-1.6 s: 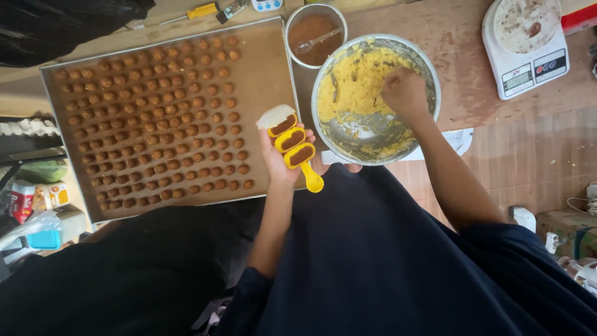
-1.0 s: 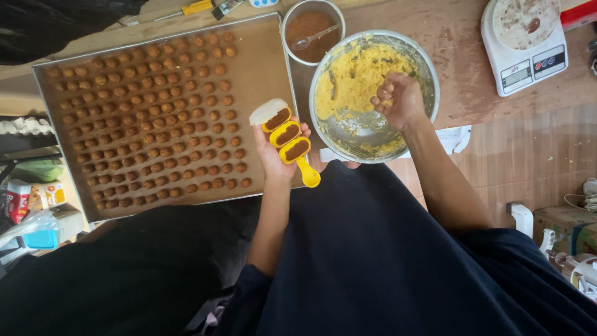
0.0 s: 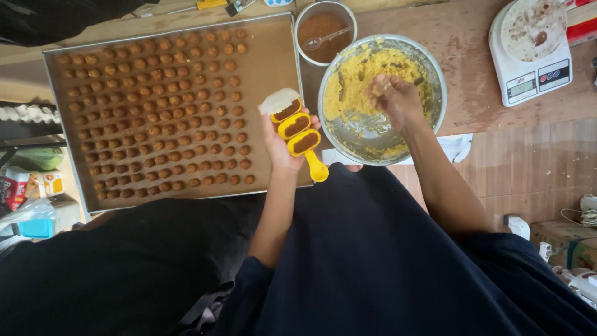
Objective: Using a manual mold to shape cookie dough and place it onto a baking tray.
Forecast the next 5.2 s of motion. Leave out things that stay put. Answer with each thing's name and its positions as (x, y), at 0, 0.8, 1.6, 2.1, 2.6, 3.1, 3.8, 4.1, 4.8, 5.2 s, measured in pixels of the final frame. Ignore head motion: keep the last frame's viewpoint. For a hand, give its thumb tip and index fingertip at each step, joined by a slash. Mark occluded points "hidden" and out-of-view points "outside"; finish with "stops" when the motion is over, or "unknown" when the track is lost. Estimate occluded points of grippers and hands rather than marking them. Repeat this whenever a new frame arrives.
yellow three-cavity mold with clear lid: (296, 129) (292, 138) (288, 140) (286, 144) (283, 144) (291, 134) (323, 110) (337, 106) (354, 111) (334, 109)
small piece of yellow dough: (381, 86) hidden hidden hidden hidden hidden (418, 78) (414, 85) hidden hidden
left hand: (258, 111)/(295, 103) (254, 120)/(291, 112) (250, 124)/(287, 116) (247, 125)/(283, 119) (244, 126)/(277, 119) (255, 118)/(291, 111) (290, 85)/(327, 84) (304, 79)/(342, 80) (326, 84)/(340, 78) (301, 85)/(332, 78)
right hand: (379, 77)/(372, 81) (374, 87)/(371, 77) (396, 95)/(392, 89) (378, 97)/(391, 82) (364, 109)/(360, 88) (391, 82)/(391, 74) (419, 70)/(415, 70) (414, 80)/(409, 76) (358, 102)/(362, 91) (408, 80)/(406, 69)

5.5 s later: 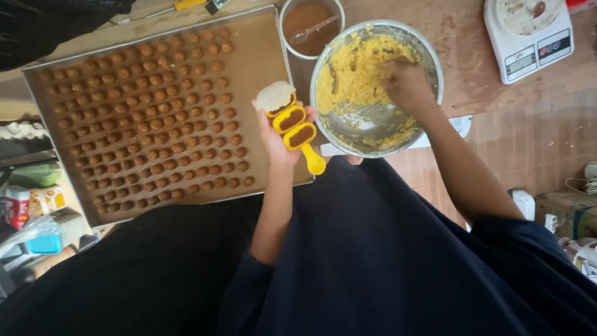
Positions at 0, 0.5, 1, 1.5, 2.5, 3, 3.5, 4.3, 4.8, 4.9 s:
small piece of yellow dough: hidden (286, 111) (281, 110) (279, 111) (283, 108) (284, 104) (280, 102) (279, 102) (276, 105) (275, 104)
small piece of yellow dough: hidden hidden (387, 68) hidden hidden hidden (374, 81) (381, 59) (366, 65) (365, 64)
left hand: (252, 108)/(290, 98) (253, 114)/(290, 107) (248, 116)/(283, 107) (249, 118)/(282, 108) (253, 115)/(285, 107) (255, 111)/(288, 103) (250, 109)/(283, 100) (249, 108)/(280, 99) stops
right hand: (386, 77)/(382, 65) (368, 76)/(366, 68) (385, 50)/(381, 58) (375, 80)/(376, 75) (383, 87)/(374, 64) (390, 74)/(387, 79) (374, 71)/(369, 72) (380, 53)/(381, 63) (374, 64)/(361, 57) (368, 65)/(359, 57)

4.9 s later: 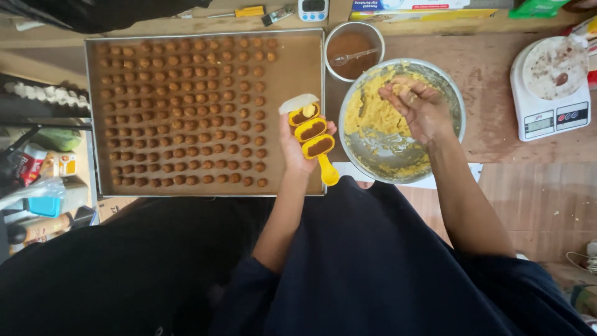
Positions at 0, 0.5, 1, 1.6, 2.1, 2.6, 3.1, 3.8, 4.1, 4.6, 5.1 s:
yellow three-cavity mold with clear lid: (312, 133) (309, 131) (310, 129) (316, 123) (310, 126) (312, 123) (327, 122) (328, 117) (320, 121) (314, 126) (315, 127)
small piece of yellow dough: (401, 91) (399, 87) (386, 92) (379, 99) (373, 105) (379, 102) (390, 100) (324, 113) (316, 118) (310, 123) (311, 123)
left hand: (280, 112)/(312, 109) (275, 110)/(308, 107) (275, 106)/(311, 103) (281, 99)/(309, 101) (277, 102)/(297, 100) (279, 96)/(297, 95) (298, 97)/(327, 95) (298, 93)/(327, 90) (286, 100)/(319, 96) (280, 107)/(312, 104) (281, 106)/(314, 101)
right hand: (404, 92)/(396, 83) (401, 89)/(399, 79) (390, 91)/(385, 83) (381, 97)/(378, 94) (372, 102)/(370, 93) (382, 97)/(377, 93) (390, 103)/(387, 93) (415, 93)/(418, 89) (379, 120)/(378, 109) (367, 126)/(370, 117) (381, 114)/(381, 119)

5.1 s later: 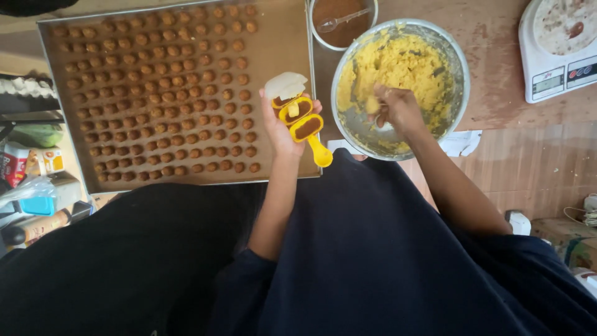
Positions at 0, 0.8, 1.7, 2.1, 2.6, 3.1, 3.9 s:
yellow three-cavity mold with clear lid: (298, 114) (305, 111) (306, 108) (315, 97) (321, 96) (326, 99) (338, 98)
small piece of yellow dough: (294, 110) (301, 108) (301, 104) (310, 92) (316, 91) (321, 94) (333, 90)
small piece of yellow dough: (372, 105) hidden (390, 88) (393, 81) (402, 75) (406, 76) (398, 79)
left hand: (258, 93)/(295, 84) (265, 90)/(304, 82) (268, 83)/(307, 79) (274, 73)/(315, 69) (280, 70)/(321, 66) (286, 71)/(326, 65) (301, 67)/(332, 55)
right hand: (370, 93)/(370, 99) (367, 76)/(369, 70) (396, 82)/(388, 78) (400, 69)/(388, 69) (415, 58)/(405, 66) (415, 65)/(415, 70) (401, 80)/(399, 68)

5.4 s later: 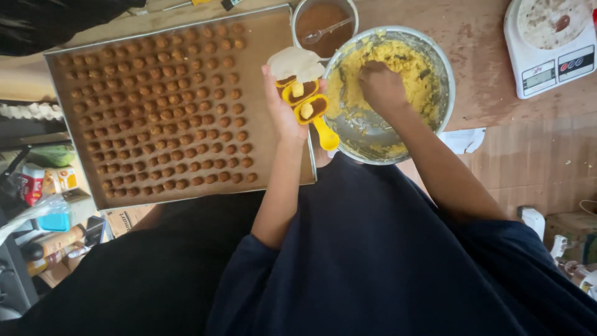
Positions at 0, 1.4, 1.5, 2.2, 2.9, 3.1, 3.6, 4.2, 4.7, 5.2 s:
yellow three-cavity mold with clear lid: (303, 96) (319, 94) (318, 95) (323, 101) (327, 98) (330, 97) (335, 100) (331, 113) stops
small piece of yellow dough: (298, 90) (314, 88) (313, 90) (319, 96) (323, 92) (325, 92) (330, 94) (329, 108) hidden hidden
small piece of yellow dough: (306, 111) (321, 111) (320, 112) (326, 117) (335, 112) (337, 113) (342, 116) (336, 128) hidden hidden
left hand: (263, 72)/(297, 59) (284, 67)/(313, 56) (283, 68)/(309, 57) (291, 74)/(314, 63) (294, 69)/(323, 58) (295, 69)/(322, 58) (301, 72)/(323, 61) (298, 84)/(319, 75) (304, 84)/(328, 74) (326, 94)/(338, 82)
right hand: (362, 81)/(362, 78) (373, 77)/(374, 73) (376, 81)/(376, 78) (348, 108)/(346, 104) (351, 129)/(338, 107) (340, 120)/(340, 110) (342, 121)/(348, 112) (351, 115)/(351, 97) (374, 97)/(348, 49) (380, 107)/(379, 72)

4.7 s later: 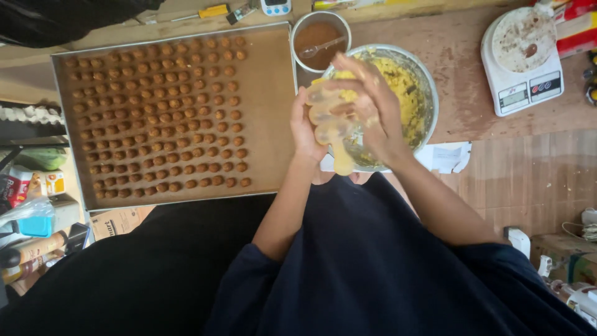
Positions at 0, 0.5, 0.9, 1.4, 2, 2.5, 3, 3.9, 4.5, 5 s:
yellow three-cavity mold with clear lid: (330, 116) (329, 117) (339, 127) (323, 120) (249, 111) (224, 121) (201, 108) (198, 98) (205, 90) (216, 97)
left hand: (303, 90)/(326, 83) (324, 100)/(335, 90) (332, 106)/(339, 103) (322, 104)/(323, 99) (236, 93)/(243, 89) (216, 101)/(216, 90) (194, 104)/(195, 101) (205, 82)/(205, 71) (195, 76)/(198, 68) (200, 78)/(204, 70)
right hand: (369, 97)/(346, 56) (374, 111)/(373, 79) (384, 103)/(406, 71) (411, 100)/(431, 77) (409, 115)/(423, 90) (401, 116)/(415, 92) (403, 116)/(415, 92) (405, 117)/(414, 94) (407, 120)/(412, 101) (406, 116)/(411, 95)

